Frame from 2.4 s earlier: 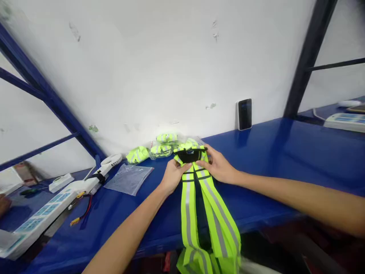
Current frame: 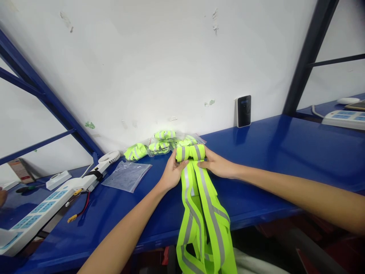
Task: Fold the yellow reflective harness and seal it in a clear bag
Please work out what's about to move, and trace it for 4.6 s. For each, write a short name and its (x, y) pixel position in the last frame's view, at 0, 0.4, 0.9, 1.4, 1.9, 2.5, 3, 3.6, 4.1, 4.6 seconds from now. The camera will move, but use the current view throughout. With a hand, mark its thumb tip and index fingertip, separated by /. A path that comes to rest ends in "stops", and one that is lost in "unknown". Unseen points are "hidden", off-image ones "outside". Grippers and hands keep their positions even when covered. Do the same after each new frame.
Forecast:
yellow reflective harness: (201, 204) (200, 205) (199, 204) (197, 205) (195, 209) (198, 207) (197, 201) (195, 201) (197, 204) (196, 206)
left hand: (190, 160)/(186, 148) (191, 161)/(186, 148) (189, 160)/(186, 146) (190, 160)/(186, 146) (186, 159)/(184, 153) (193, 160)/(196, 156) (190, 162)/(198, 157) (200, 170)/(198, 159) (193, 161)/(195, 155) (180, 153)/(187, 154)
right hand: (197, 164)/(190, 146) (195, 165)/(189, 146) (195, 163)/(188, 142) (195, 163)/(190, 144) (195, 151)/(187, 150) (195, 155)/(189, 144) (195, 159)/(191, 144) (194, 161)/(190, 142) (195, 158)/(188, 146) (199, 161)/(187, 153)

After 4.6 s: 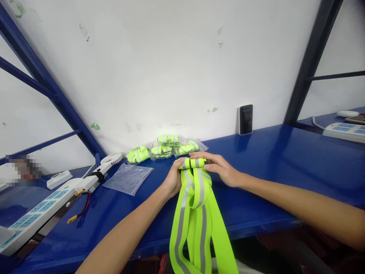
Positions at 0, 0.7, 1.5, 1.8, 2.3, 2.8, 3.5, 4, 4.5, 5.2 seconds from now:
yellow reflective harness: (199, 212) (201, 212) (200, 209) (197, 198) (198, 184) (199, 176) (199, 174) (199, 179) (201, 182) (195, 178)
left hand: (184, 158)/(190, 159) (192, 172)/(190, 160) (194, 179)/(186, 149) (195, 169)/(181, 145) (184, 156)/(187, 149) (191, 160)/(189, 165) (195, 161)/(190, 159) (195, 163)/(199, 167) (191, 159)/(200, 161) (177, 151)/(194, 152)
right hand: (203, 166)/(191, 157) (199, 168)/(190, 154) (199, 172)/(194, 163) (200, 167)/(194, 153) (202, 155)/(201, 145) (205, 151)/(206, 139) (204, 152)/(205, 139) (204, 156)/(204, 140) (202, 162)/(197, 151) (202, 158)/(203, 152)

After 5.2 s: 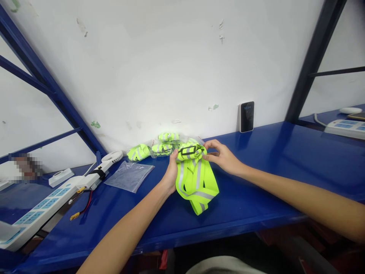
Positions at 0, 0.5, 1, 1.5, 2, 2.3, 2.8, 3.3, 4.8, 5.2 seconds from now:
yellow reflective harness: (196, 175) (196, 173) (198, 176) (199, 176) (203, 175) (203, 176) (206, 183) (201, 175) (202, 180) (202, 182)
left hand: (177, 148)/(195, 150) (177, 148)/(195, 151) (178, 150)/(197, 152) (179, 149)/(196, 150) (194, 157)/(199, 162) (197, 161)/(197, 155) (202, 169)/(190, 142) (193, 162)/(185, 142) (193, 162)/(190, 144) (191, 161)/(192, 147)
right hand: (203, 156)/(203, 150) (202, 155)/(205, 159) (204, 156)/(203, 149) (201, 160)/(201, 143) (203, 149)/(201, 142) (206, 144)/(202, 137) (203, 147)/(199, 145) (206, 146)/(200, 148) (199, 157)/(197, 150) (199, 157)/(192, 149)

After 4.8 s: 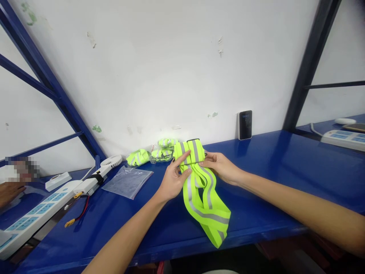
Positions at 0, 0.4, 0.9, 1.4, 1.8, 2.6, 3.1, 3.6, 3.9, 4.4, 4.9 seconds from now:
yellow reflective harness: (201, 187) (201, 190) (204, 192) (207, 184) (201, 177) (197, 179) (196, 178) (196, 174) (193, 171) (190, 169) (190, 170)
left hand: (192, 169)/(189, 151) (190, 168)/(192, 154) (189, 173)/(200, 165) (192, 166)/(175, 147) (195, 169)/(193, 157) (194, 167)/(181, 151) (196, 175)/(183, 153) (196, 169)/(197, 164) (192, 167)/(193, 162) (191, 170)/(187, 159) (189, 173)/(187, 160)
right hand: (199, 164)/(196, 157) (198, 164)/(192, 156) (204, 150)/(191, 157) (204, 154)/(198, 153) (203, 160)/(201, 150) (199, 164)/(198, 154) (198, 172)/(197, 158) (202, 171)/(199, 158) (198, 171)/(197, 146) (198, 170)/(192, 157) (198, 164)/(192, 159)

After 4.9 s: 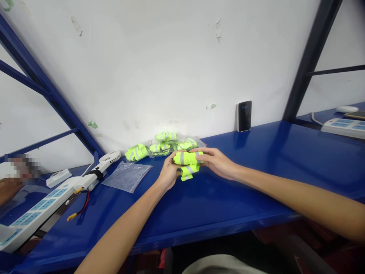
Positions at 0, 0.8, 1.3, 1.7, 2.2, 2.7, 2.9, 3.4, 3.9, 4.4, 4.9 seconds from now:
yellow reflective harness: (188, 163) (191, 162) (193, 162) (194, 162) (197, 164) (197, 175) (197, 176) (201, 173) (202, 166) (204, 160) (206, 158)
clear zip bag: (127, 177) (127, 177) (127, 177) (127, 177) (127, 177) (127, 177) (127, 177) (127, 177) (143, 170) (155, 178) (173, 158)
left hand: (187, 166)/(185, 153) (187, 165)/(187, 152) (187, 163)/(189, 151) (190, 164)/(192, 152) (197, 168)/(192, 161) (196, 171)/(187, 174) (195, 173)/(187, 175) (163, 177)/(168, 160) (147, 182)/(155, 173) (171, 185)/(171, 158) (198, 173)/(194, 143)
right hand: (196, 156)/(189, 152) (196, 176)/(190, 155) (196, 174)/(186, 156) (191, 172)/(183, 160) (195, 159)/(191, 160) (196, 159)/(203, 172) (191, 173)/(197, 174) (197, 160)/(207, 169) (198, 155)/(208, 164) (202, 147)/(203, 157) (204, 143)/(202, 152)

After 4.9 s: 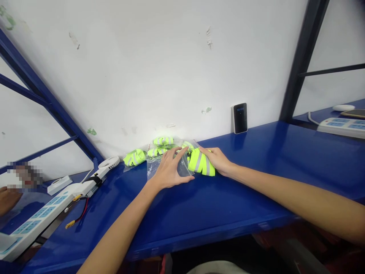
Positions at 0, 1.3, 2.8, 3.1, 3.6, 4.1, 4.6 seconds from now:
yellow reflective harness: (201, 162) (190, 169) (172, 175) (171, 175) (176, 174) (179, 185) (188, 195)
clear zip bag: (165, 165) (166, 173) (178, 176) (178, 177) (179, 172) (179, 184) (186, 194)
left hand: (193, 178)/(189, 148) (193, 181)/(190, 152) (205, 189)/(209, 160) (204, 187)/(212, 163) (171, 160)/(175, 159) (178, 161)/(181, 168) (183, 175)/(186, 168)
right hand: (199, 148)/(198, 157) (192, 167)/(191, 157) (193, 185)/(185, 179) (194, 184)/(187, 184) (198, 160)/(200, 167) (196, 160)/(196, 163) (197, 166)/(196, 165)

